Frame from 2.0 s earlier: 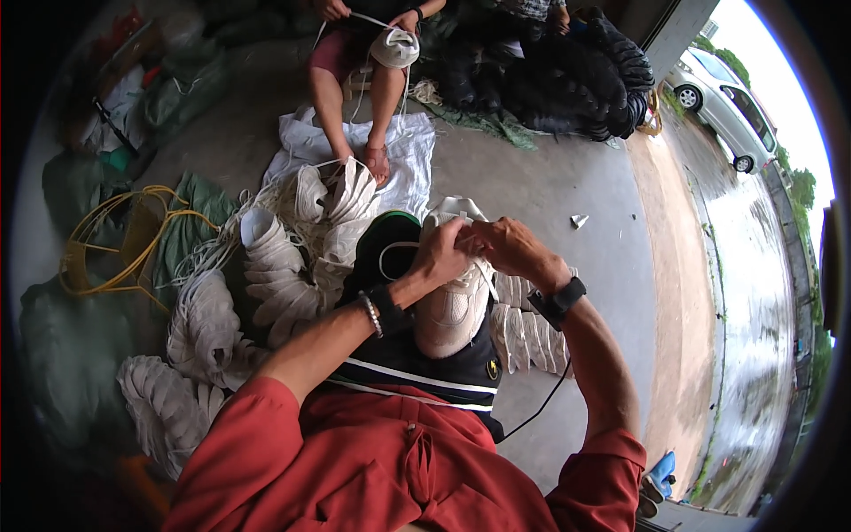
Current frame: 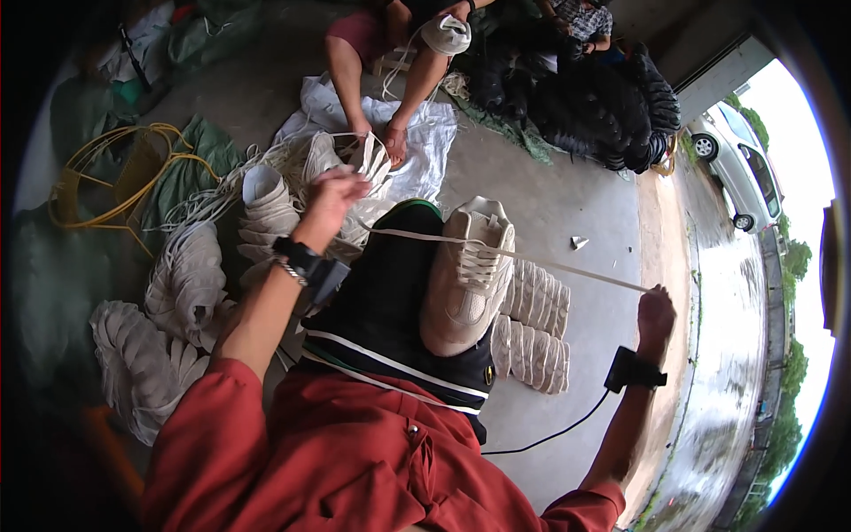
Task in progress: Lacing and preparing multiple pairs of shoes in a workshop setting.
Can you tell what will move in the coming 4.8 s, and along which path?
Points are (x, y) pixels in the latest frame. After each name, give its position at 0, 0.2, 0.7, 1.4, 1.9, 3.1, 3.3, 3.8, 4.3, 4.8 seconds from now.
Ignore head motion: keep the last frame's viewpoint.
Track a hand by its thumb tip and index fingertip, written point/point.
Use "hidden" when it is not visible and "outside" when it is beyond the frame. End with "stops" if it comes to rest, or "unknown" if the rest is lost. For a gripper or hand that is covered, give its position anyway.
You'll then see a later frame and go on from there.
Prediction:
left hand: (350, 173)/(354, 172) (453, 219)/(454, 222) (457, 232)/(452, 240) (461, 237)/(460, 235) (455, 238)/(454, 235) (497, 242)/(501, 246) (503, 240)/(504, 249) (483, 227)/(485, 226) (423, 196)/(423, 201) (413, 185)/(417, 192)
right hand: (664, 291)/(663, 287) (664, 326)/(661, 322) (607, 314)/(604, 315) (478, 233)/(476, 225) (474, 243)/(473, 235) (511, 249)/(511, 245) (511, 251)/(508, 231) (511, 252)/(508, 246) (467, 242)/(467, 233) (519, 221)/(506, 225)

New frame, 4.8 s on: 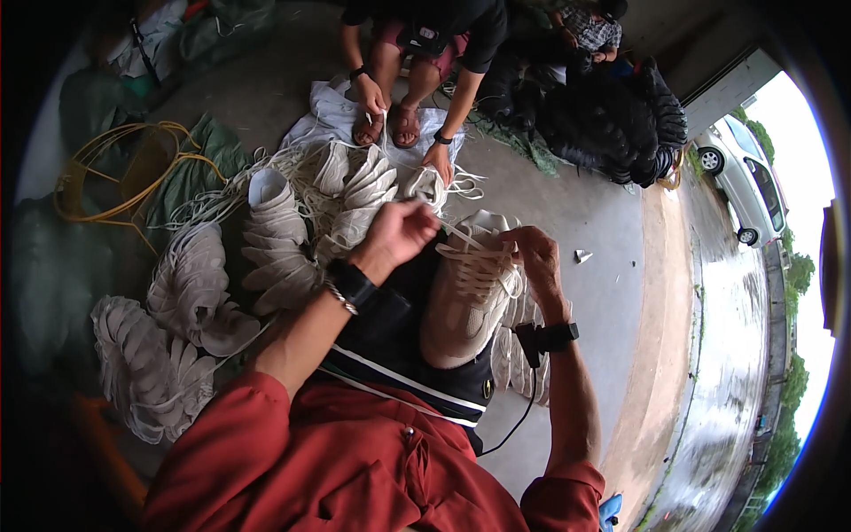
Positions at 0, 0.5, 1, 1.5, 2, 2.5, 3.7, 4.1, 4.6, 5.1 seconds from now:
white shoelace: (480, 262) (478, 261) (478, 265) (472, 272) (468, 271) (474, 269) (477, 277) (475, 276) (473, 278) (476, 264)
left hand: (412, 195)/(417, 202) (435, 203)/(437, 199) (456, 242)/(453, 244) (451, 247)/(448, 244) (451, 241)/(451, 239) (452, 216)/(454, 213) (496, 248)/(497, 247) (495, 252)/(501, 247) (492, 255)/(493, 251) (420, 228)/(420, 223)
right hand: (519, 233)/(505, 236) (585, 244)/(580, 246) (539, 234)/(535, 232) (477, 245)/(479, 244) (472, 248)/(473, 246) (534, 242)/(536, 237) (512, 262)/(516, 257) (508, 258)/(514, 249) (507, 260)/(510, 259) (520, 241)/(512, 235)

